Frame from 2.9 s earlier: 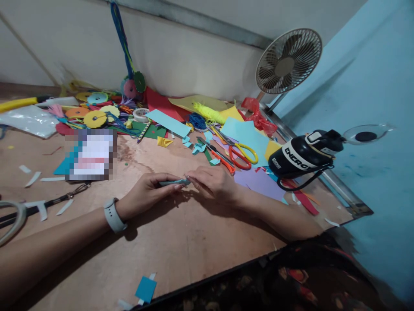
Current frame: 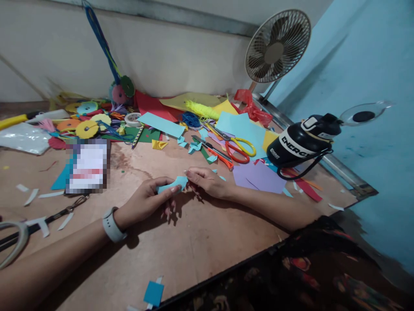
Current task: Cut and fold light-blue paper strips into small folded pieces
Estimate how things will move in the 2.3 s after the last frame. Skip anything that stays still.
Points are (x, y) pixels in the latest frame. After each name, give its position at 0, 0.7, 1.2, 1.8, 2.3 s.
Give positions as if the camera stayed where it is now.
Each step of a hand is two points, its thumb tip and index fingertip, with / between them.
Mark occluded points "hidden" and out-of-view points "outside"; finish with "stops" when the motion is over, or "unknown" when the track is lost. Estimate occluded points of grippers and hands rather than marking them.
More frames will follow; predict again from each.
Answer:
right hand: (183, 175)/(191, 186) (181, 185)/(185, 181) (181, 187)/(183, 185) (195, 184)/(199, 186) (212, 153)/(213, 156)

